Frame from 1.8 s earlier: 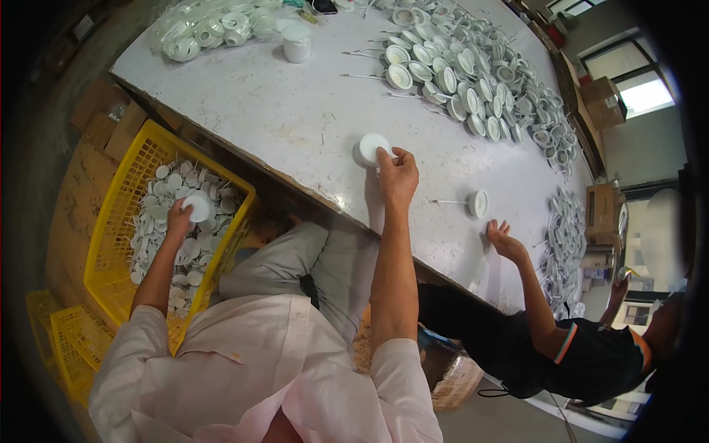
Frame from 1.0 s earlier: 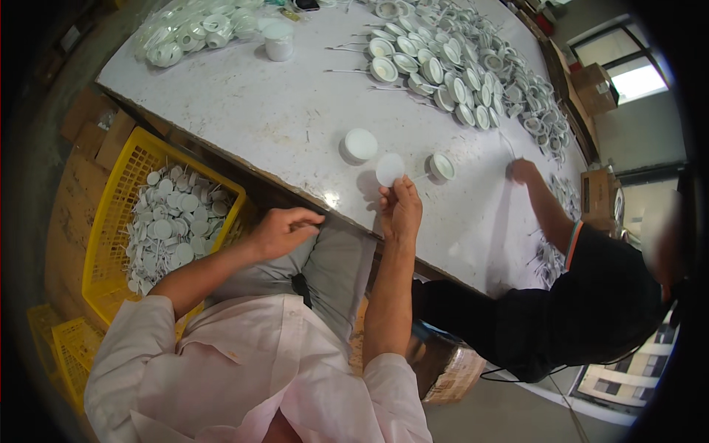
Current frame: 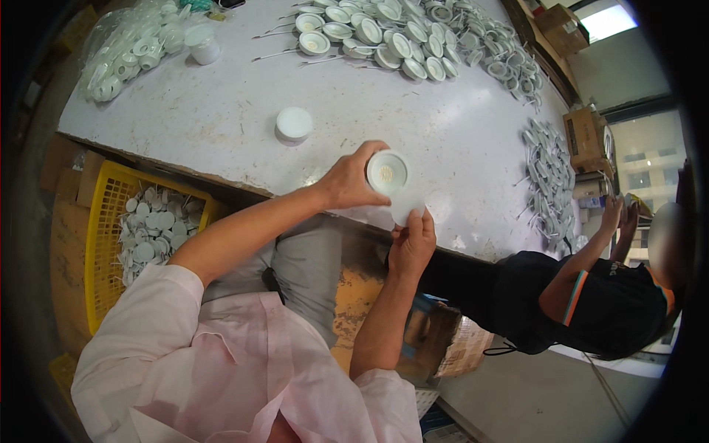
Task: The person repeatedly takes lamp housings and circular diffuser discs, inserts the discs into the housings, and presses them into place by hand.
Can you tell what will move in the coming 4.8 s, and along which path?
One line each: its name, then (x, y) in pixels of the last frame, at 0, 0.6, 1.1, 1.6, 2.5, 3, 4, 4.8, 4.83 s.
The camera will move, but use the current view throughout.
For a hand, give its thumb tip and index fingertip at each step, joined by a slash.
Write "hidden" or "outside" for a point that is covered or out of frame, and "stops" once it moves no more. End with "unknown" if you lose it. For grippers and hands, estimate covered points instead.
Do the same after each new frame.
white lamp housing with wire: (387, 172) (359, 201) (342, 205) (181, 209) hidden hidden hidden hidden hidden
white diffuser disc: (408, 209) (361, 198) (344, 204) (184, 208) hidden hidden hidden hidden hidden
white lamp housing with wire: hidden hidden hidden hidden (347, 108) (347, 108) (361, 153) (342, 203) (341, 203)
white diffuser disc: hidden hidden hidden (299, 121) (316, 131) (329, 141) (398, 211) (344, 200) (343, 201)
left hand: (386, 201)/(384, 147) (357, 213)/(362, 178) (339, 213)/(347, 183) (175, 208)/(177, 199) (243, 205)/(244, 187) (290, 143)/(291, 122) (366, 174)/(348, 133) (349, 210)/(350, 183) (348, 205)/(349, 182)
right hand: (414, 214)/(412, 206) (369, 205)/(377, 196) (351, 207)/(365, 203) (315, 132)/(330, 129) (323, 131)/(320, 137) (342, 144)/(333, 141) (398, 208)/(406, 199) (349, 207)/(362, 195) (347, 207)/(360, 195)

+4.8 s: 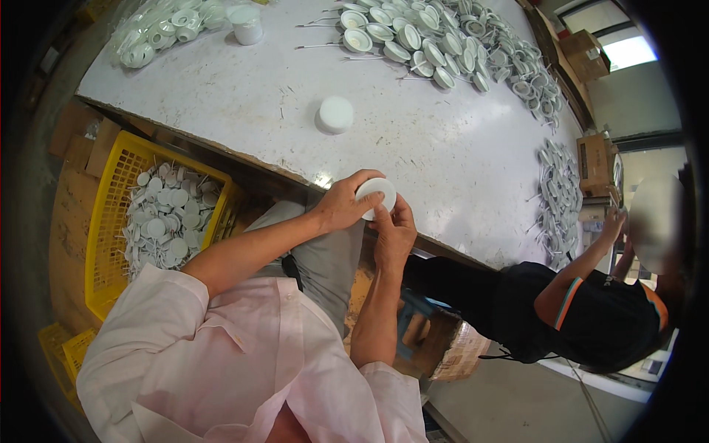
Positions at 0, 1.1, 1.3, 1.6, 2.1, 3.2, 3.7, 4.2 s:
white lamp housing with wire: (376, 198) (152, 216) (155, 229) hidden hidden hidden hidden hidden
white diffuser disc: (376, 196) (154, 215) (156, 229) hidden hidden hidden hidden hidden
white lamp housing with wire: hidden hidden hidden (450, 170) (450, 170) (409, 216) (397, 217) (337, 197)
white diffuser disc: hidden (343, 114) (347, 120) (364, 136) (419, 220) (408, 215) (397, 214) (338, 195)
left hand: (381, 201)/(382, 179) (151, 219)/(142, 212) (149, 234)/(141, 227) (228, 205)/(231, 199) (411, 192)/(414, 155) (403, 236)/(415, 190) (395, 217)/(396, 196) (333, 198)/(334, 174)
right hand: (379, 202)/(390, 193) (348, 116)/(360, 115) (356, 119)/(360, 120) (371, 137)/(368, 136) (422, 229)/(423, 223) (414, 223)/(421, 216) (400, 218)/(410, 213) (359, 193)/(366, 187)

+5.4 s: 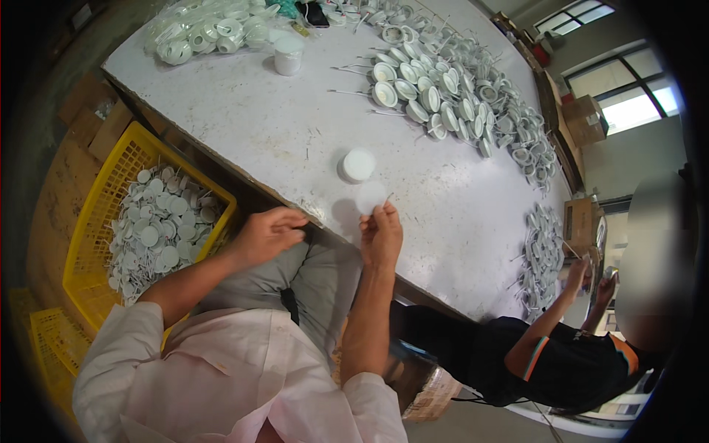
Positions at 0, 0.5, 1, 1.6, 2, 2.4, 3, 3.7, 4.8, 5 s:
white lamp housing with wire: hidden hidden (448, 175) (408, 209) (410, 222) (397, 238) (363, 232) (145, 238) hidden hidden
white diffuser disc: (371, 198) (372, 242) (402, 275) (415, 273) (419, 241) (397, 237) (362, 230) (145, 237) hidden hidden
white diffuser disc: hidden hidden hidden hidden hidden hidden hidden (363, 163) (382, 258) (399, 267)
left hand: (295, 233)/(300, 221) (360, 241)/(362, 244) (419, 194)/(417, 176) (401, 226)/(391, 190) (405, 237)/(405, 199) (387, 256)/(398, 222) (364, 227)/(363, 214) (135, 231)/(128, 223) (360, 250)/(362, 248) (381, 236)/(386, 222)
right hand: (378, 206)/(375, 202) (380, 243)/(377, 240) (408, 278)/(406, 276) (421, 277)/(419, 271) (425, 245)/(424, 239) (404, 240)/(407, 233) (367, 232)/(373, 228) (372, 163)/(376, 164) (390, 257)/(386, 253) (405, 267)/(402, 261)

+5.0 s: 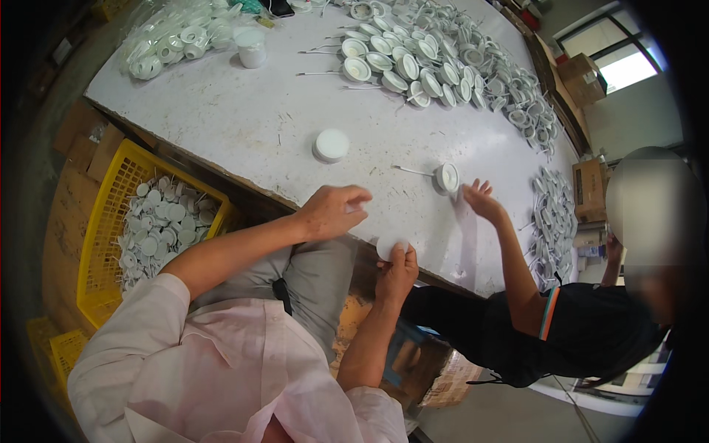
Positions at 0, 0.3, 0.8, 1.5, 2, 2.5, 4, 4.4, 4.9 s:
white lamp housing with wire: (446, 177) (446, 177) (446, 174) (414, 231) (403, 232) (379, 225) hidden hidden hidden
white diffuser disc: (392, 246) (399, 260) (398, 273) (417, 236) (407, 229) (386, 223) hidden hidden hidden
white diffuser disc: hidden hidden hidden hidden hidden hidden (344, 149) (367, 165) (406, 239)
left hand: (364, 214)/(368, 199) (419, 193)/(419, 155) (441, 193)/(438, 156) (404, 259)/(423, 204) (403, 240)/(411, 206) (382, 230)/(389, 203) (139, 258)/(134, 253) (235, 230)/(239, 225) (389, 165)/(358, 149)
right hand: (398, 245)/(395, 239) (407, 261)/(404, 255) (406, 275)/(404, 269) (424, 241)/(430, 232) (414, 231)/(422, 225) (394, 224)/(396, 225) (356, 148)/(359, 150) (372, 173)/(372, 170) (415, 240)/(411, 241)

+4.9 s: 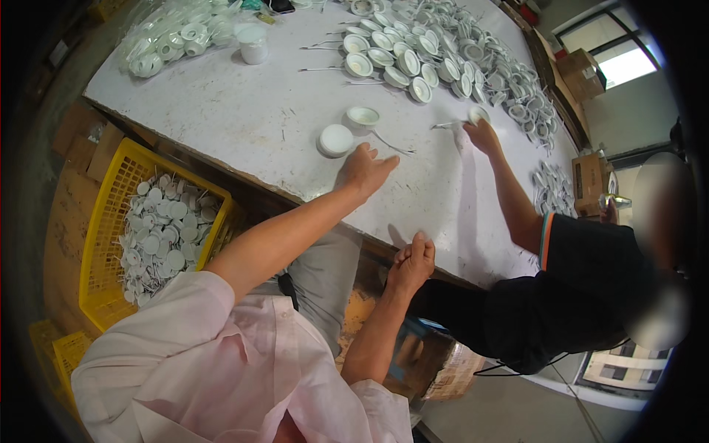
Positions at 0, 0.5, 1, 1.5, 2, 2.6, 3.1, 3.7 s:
white lamp housing with wire: (362, 117) (373, 117) (417, 153) (355, 217) (336, 221) (330, 220) (321, 219) (214, 196)
white diffuser disc: (411, 234) (406, 248) (423, 242) (391, 229) (352, 219) (339, 219) (331, 218) (218, 198)
left hand: (393, 161)/(362, 145) (384, 114)/(367, 127) (388, 157)/(385, 156) (346, 215)/(352, 211) (346, 231)/(339, 207) (335, 226)/(333, 207) (333, 219)/(329, 209) (217, 205)/(215, 189)
right hand: (420, 235)/(415, 236) (413, 256)/(412, 246) (428, 245)/(426, 244) (399, 234)/(395, 237) (362, 226)/(360, 233) (349, 223)/(357, 229) (340, 223)/(347, 231) (364, 187)/(364, 189)

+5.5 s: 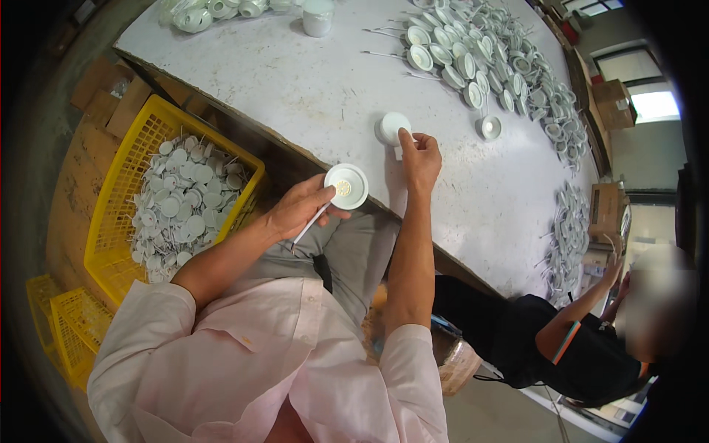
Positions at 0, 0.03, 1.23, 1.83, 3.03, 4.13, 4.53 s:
white lamp housing with wire: (346, 186) (345, 186) (357, 178) (358, 178) (171, 202) hidden hidden
white diffuser disc: (395, 126) (397, 127) (358, 177) (359, 177) (170, 205) hidden hidden
white lamp housing with wire: hidden hidden hidden hidden (464, 144) (372, 192) (340, 188)
left hand: (332, 186)/(346, 181) (332, 187)/(345, 183) (354, 182)/(357, 169) (357, 182)/(357, 170) (166, 211)/(163, 204) (381, 210)/(379, 189) (347, 212)/(341, 176)
right hand: (406, 136)/(418, 140) (404, 134)/(416, 139) (364, 205)/(368, 179) (356, 211)/(361, 182) (423, 173)/(433, 167) (362, 245)/(366, 246) (406, 141)/(419, 139)

